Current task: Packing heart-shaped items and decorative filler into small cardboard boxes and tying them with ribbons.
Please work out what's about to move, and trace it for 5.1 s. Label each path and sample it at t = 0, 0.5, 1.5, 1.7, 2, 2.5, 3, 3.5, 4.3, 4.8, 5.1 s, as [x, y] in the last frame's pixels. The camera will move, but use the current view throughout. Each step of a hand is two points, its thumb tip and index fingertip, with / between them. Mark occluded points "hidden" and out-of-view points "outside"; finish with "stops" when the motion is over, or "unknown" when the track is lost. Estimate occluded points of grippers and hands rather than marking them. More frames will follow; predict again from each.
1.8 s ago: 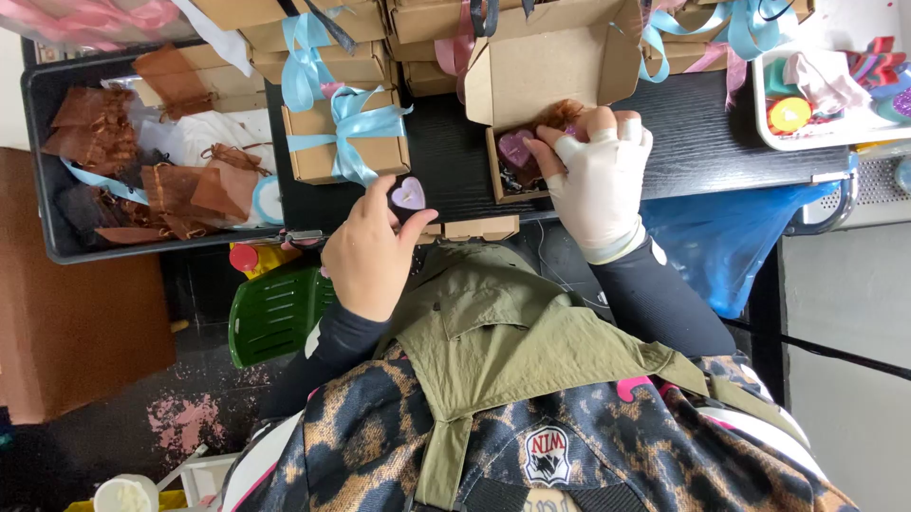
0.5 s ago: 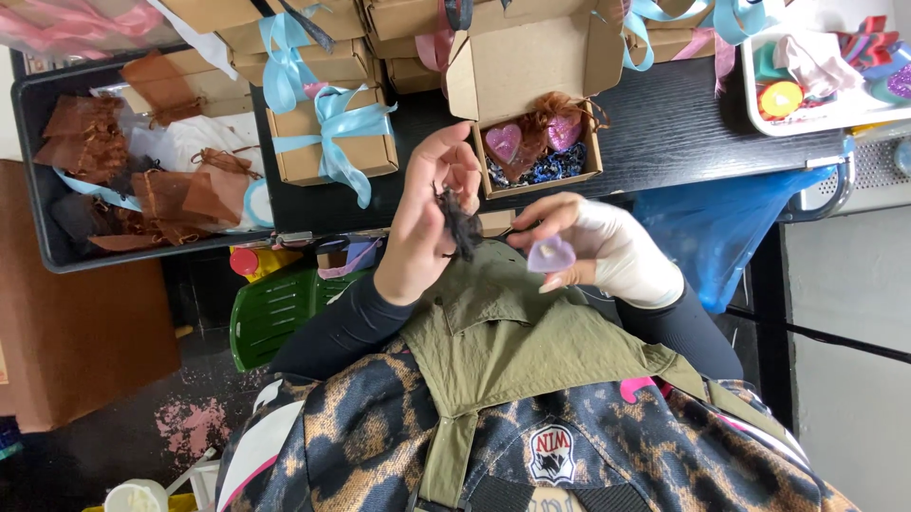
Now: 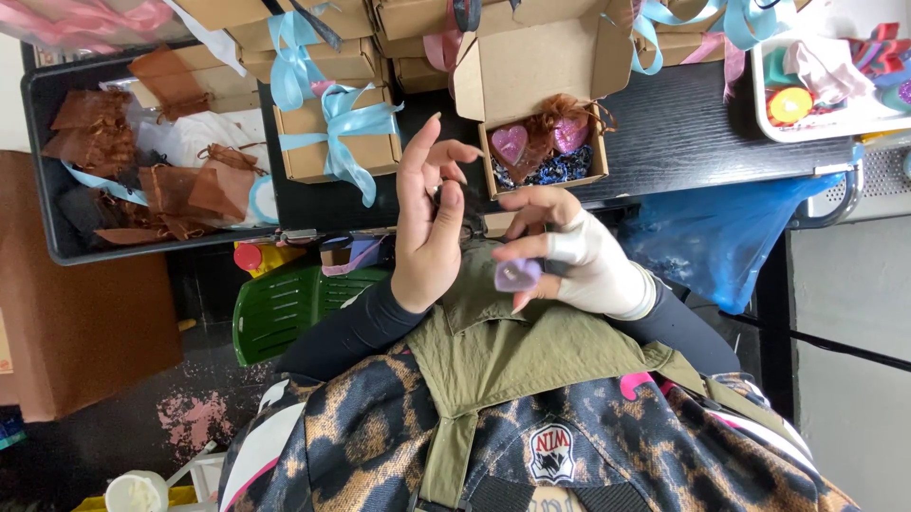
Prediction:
lavender heart candle: [515, 274] [534, 256] [544, 237] [525, 239] [517, 233] [499, 233] [480, 250] [473, 246] hidden hidden [535, 174]
black organza pouch: [458, 220] [489, 229] [500, 246] [494, 248] [504, 239] [493, 245] [488, 239] [483, 245] [541, 158] [518, 164] [538, 163]
left hand: [458, 186]/[436, 131] [486, 244]/[471, 139] [493, 258]/[490, 233] [497, 260]/[486, 233] [498, 249]/[515, 216] [488, 234]/[522, 214] [485, 198]/[494, 159] [453, 184]/[467, 147] [517, 192]/[511, 186] [508, 199]/[508, 194] [515, 192]/[517, 175]
right hand: [510, 303]/[500, 259] [530, 294]/[519, 235] [546, 291]/[546, 216] [523, 289]/[526, 214] [519, 282]/[502, 199] [514, 279]/[530, 237] [508, 247]/[522, 226] [548, 277]/[566, 233] [555, 163]/[541, 132] [527, 179]/[515, 140] [541, 167]/[552, 140]

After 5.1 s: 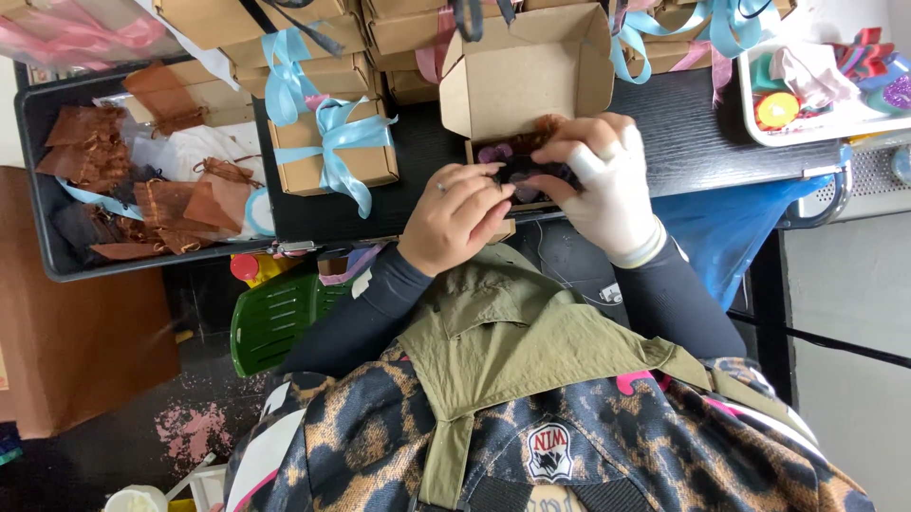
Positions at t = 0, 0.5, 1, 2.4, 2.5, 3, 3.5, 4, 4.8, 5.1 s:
small cardboard gift box: [527, 161] [524, 164] [524, 158] [509, 221] [512, 230] [526, 213] [508, 233] [496, 167] [499, 132] [498, 133]
left hand: [507, 206]/[509, 190] [506, 169]/[487, 169] [507, 216]/[434, 143] [471, 236]/[462, 177] [486, 244]/[464, 192] [500, 253]/[458, 164] [470, 238]/[457, 197] [456, 205]/[469, 186] [285, 253]/[263, 263] [276, 257]/[266, 265]
right hand: [533, 181]/[543, 155] [540, 212]/[572, 188] [587, 154]/[613, 116] [558, 283]/[583, 173] [543, 284]/[561, 207] [547, 235]/[624, 145] [549, 251]/[557, 203] [542, 202]/[514, 197] [527, 177]/[531, 167] [526, 180]/[530, 170]

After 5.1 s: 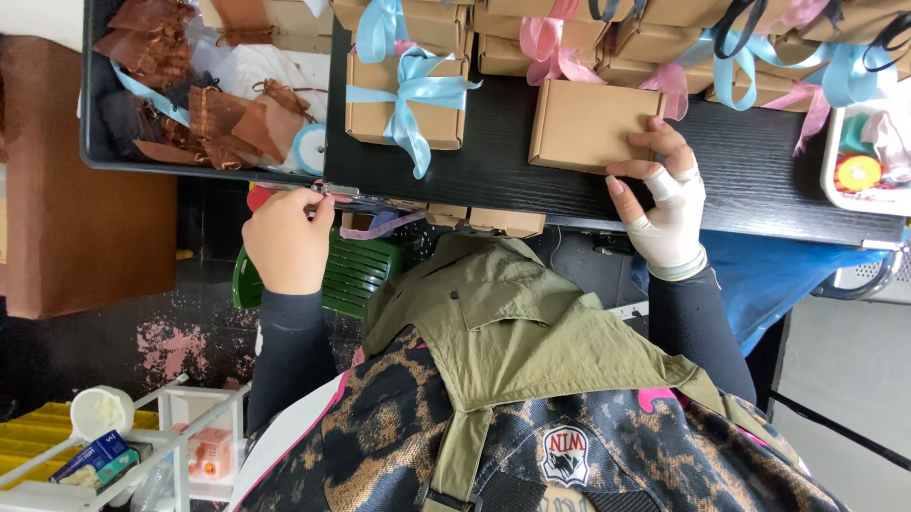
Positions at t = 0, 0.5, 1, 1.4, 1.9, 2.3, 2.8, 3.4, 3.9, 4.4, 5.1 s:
small cardboard gift box: [596, 127] [603, 126] [616, 123] stops
black ribbon: [313, 209] [328, 220] [541, 246] [551, 241] [582, 237] [559, 218] [558, 239] [563, 223] [605, 238] [586, 234] [600, 228]
left hand: [331, 199]/[319, 205] [300, 231]/[289, 232] [538, 262]/[526, 252] [544, 234]/[530, 234] [555, 220]/[562, 236] [525, 206]/[516, 209] [526, 204]/[516, 210] [546, 219]/[521, 207] [525, 234]/[541, 202] [560, 239]/[576, 230] [526, 251]/[545, 194]
right hand: [607, 181]/[615, 172] [615, 178]/[622, 171] [543, 268]/[539, 229] [565, 259]/[563, 251] [600, 263]/[605, 251] [603, 237]/[611, 228] [576, 284]/[611, 258] [592, 261]/[630, 254] [689, 233]/[716, 226] [584, 257]/[563, 217] [657, 256]/[673, 241]

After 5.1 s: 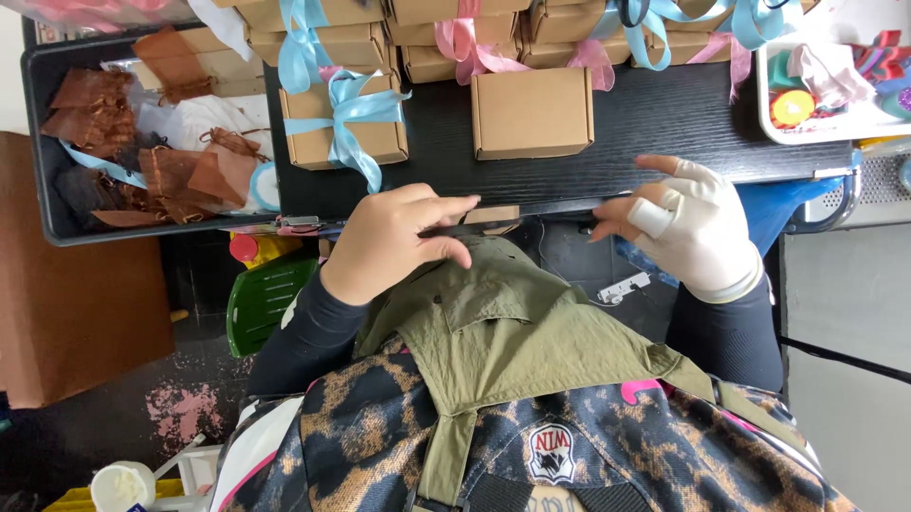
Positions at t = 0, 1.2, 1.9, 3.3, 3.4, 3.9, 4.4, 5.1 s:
small cardboard gift box: [532, 112] [532, 112] [530, 130] [513, 217] [504, 200] [512, 167] [517, 162] [509, 161]
black ribbon: [534, 216] [494, 188] [431, 217] [570, 224] [563, 202] [578, 173] [584, 172] [595, 172]
left hand: [468, 252]/[474, 194] [387, 237]/[401, 225] [434, 229]/[455, 198] [490, 205]/[470, 134] [483, 188]/[456, 124] [500, 154]/[441, 86] [497, 193]/[440, 65] [570, 210]/[589, 115]
right hand: [595, 233]/[606, 216] [610, 199]/[608, 165] [545, 183]/[575, 89] [561, 200]/[550, 210] [582, 181]/[578, 199] [601, 173]/[601, 189] [603, 164]/[625, 126] [606, 139]/[593, 125]

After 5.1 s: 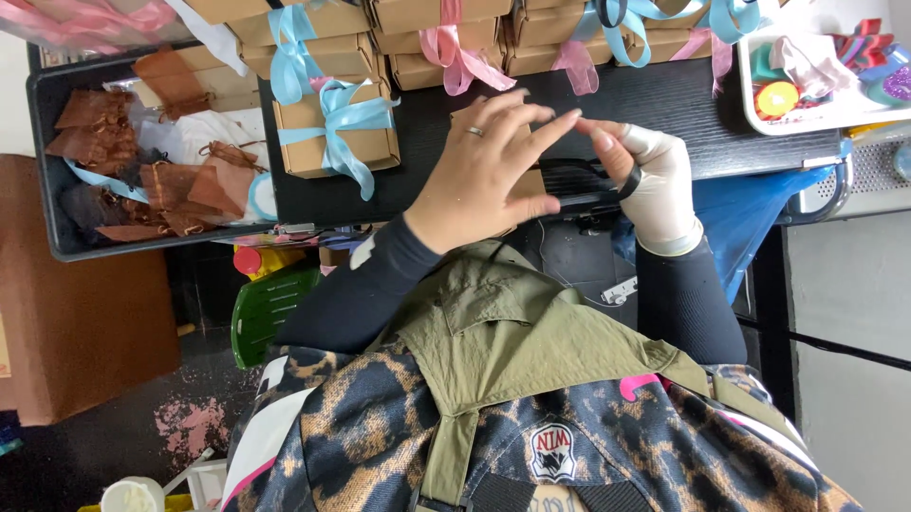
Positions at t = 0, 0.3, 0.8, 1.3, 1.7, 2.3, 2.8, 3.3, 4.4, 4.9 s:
small cardboard gift box: [498, 164] [499, 157] [485, 172] [482, 174] [485, 171] [500, 158] [513, 157] [528, 170] [537, 195] [531, 199]
black ribbon: [584, 172] [612, 180] [635, 150] [625, 161] [642, 157] [636, 164] [488, 199] [488, 208] [526, 198] [521, 203]
left hand: [559, 210]/[572, 116] [537, 224]/[565, 120] [516, 234]/[557, 153] [509, 237]/[538, 146] [515, 237]/[541, 145] [545, 201]/[557, 128] [551, 171]/[546, 99] [531, 156]/[526, 87] [510, 185]/[507, 131] [500, 187]/[489, 134]
right hand: [593, 138]/[580, 126] [637, 118]/[625, 111] [757, 79]/[722, 135] [703, 144]/[705, 144] [776, 127]/[833, 46] [514, 238]/[495, 212] [539, 152]/[547, 148] [540, 124]/[539, 95] [575, 208]/[584, 231] [573, 220]/[574, 245]

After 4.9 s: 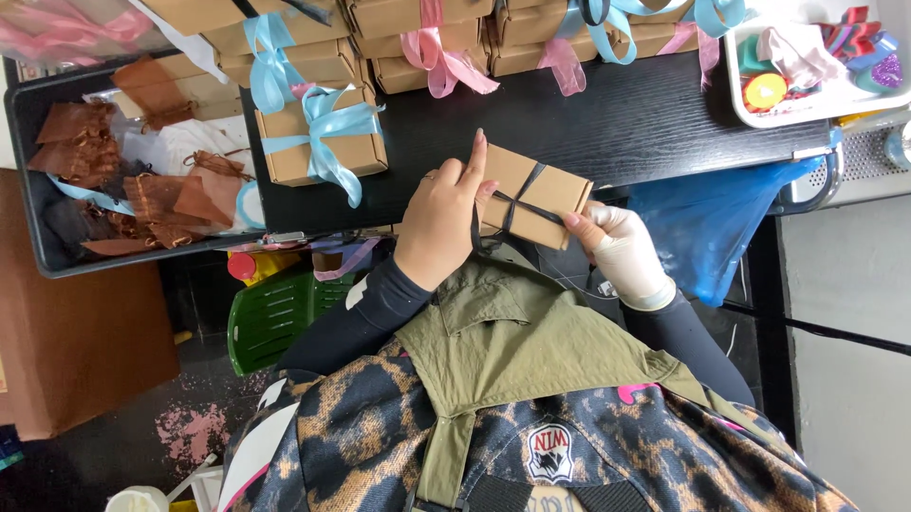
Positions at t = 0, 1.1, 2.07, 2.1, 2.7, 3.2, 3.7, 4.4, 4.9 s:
small cardboard gift box: [525, 196] [593, 150] [505, 177] [504, 177] [505, 173] stops
black ribbon: [515, 201] [584, 147] [502, 195] [502, 194] [500, 171] [520, 164] [529, 175] [506, 166] [509, 162]
left hand: [494, 186]/[482, 132] [526, 242]/[539, 244] [478, 199]/[462, 152] [479, 198]/[460, 150] [484, 183]/[430, 117] [523, 225]/[512, 191] [521, 230]/[525, 181] [484, 163]/[466, 168] [508, 172]/[493, 163]
right hand: [568, 216]/[570, 241] [600, 169]/[564, 186] [556, 194]/[562, 194] [555, 192]/[568, 192] [541, 157]/[542, 179] [559, 135]/[547, 169] [558, 141]/[554, 171] [560, 135]/[549, 173] [574, 150]/[550, 173]

